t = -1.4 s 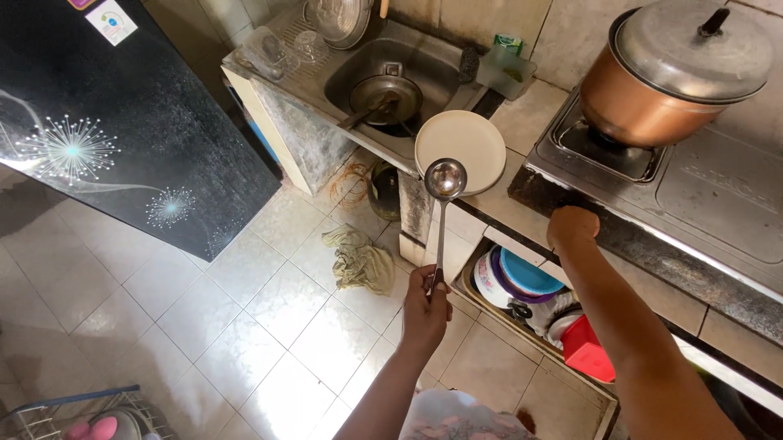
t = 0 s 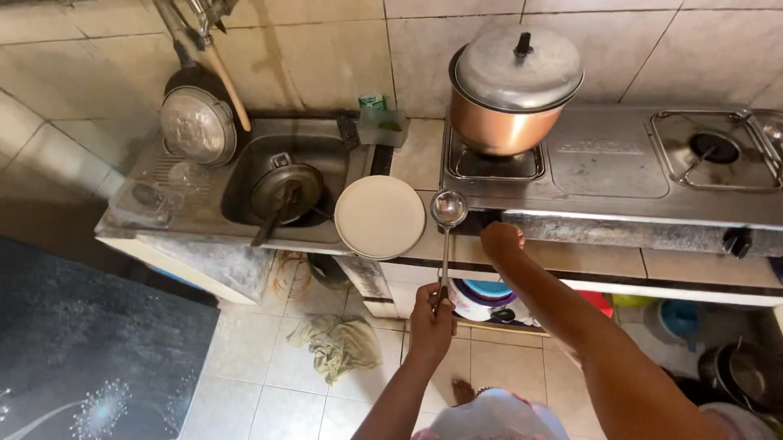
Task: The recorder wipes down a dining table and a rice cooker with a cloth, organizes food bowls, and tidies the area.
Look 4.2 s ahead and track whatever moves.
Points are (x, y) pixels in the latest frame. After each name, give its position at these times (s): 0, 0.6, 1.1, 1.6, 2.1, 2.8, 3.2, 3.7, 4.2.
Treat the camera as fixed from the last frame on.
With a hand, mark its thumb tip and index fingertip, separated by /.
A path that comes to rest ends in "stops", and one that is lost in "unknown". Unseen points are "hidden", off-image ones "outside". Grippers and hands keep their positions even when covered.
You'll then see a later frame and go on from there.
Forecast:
steel ladle: (447, 237) (330, 256) (217, 223) (237, 168) (289, 182) hidden hidden hidden (248, 173)
metal colander with loop handles: (197, 125) (197, 125) (197, 125) (197, 125) (197, 125) (210, 116) (218, 122) (193, 95) (147, 162)
left hand: (447, 301)/(443, 287) (352, 318)/(350, 304) (260, 270)/(260, 264) (269, 215)/(267, 211) (270, 201)/(269, 194) (208, 167)/(206, 158) (185, 168)/(183, 159) (159, 161)/(160, 157) (78, 204)/(90, 197)
right hand: (494, 243)/(500, 244) (473, 228)/(501, 227) (298, 227)/(318, 228) (261, 200)/(258, 205) (305, 205)/(307, 209) (240, 114)/(258, 112) (249, 102)/(251, 113) (233, 85)/(232, 90) (194, 141)/(184, 146)

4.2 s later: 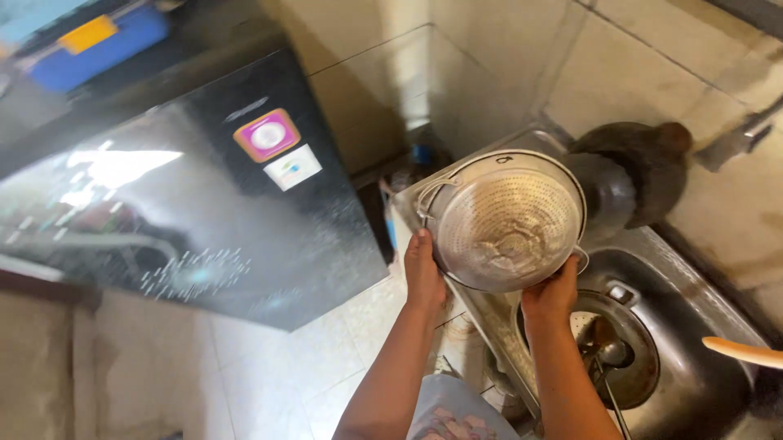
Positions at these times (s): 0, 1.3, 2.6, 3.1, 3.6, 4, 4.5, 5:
metal colander with loop handles: (507, 221) outside outside outside outside outside outside hidden
left hand: (422, 230)/(436, 230) outside outside outside outside outside outside outside
right hand: (580, 258)/(557, 240) outside outside outside outside outside outside outside

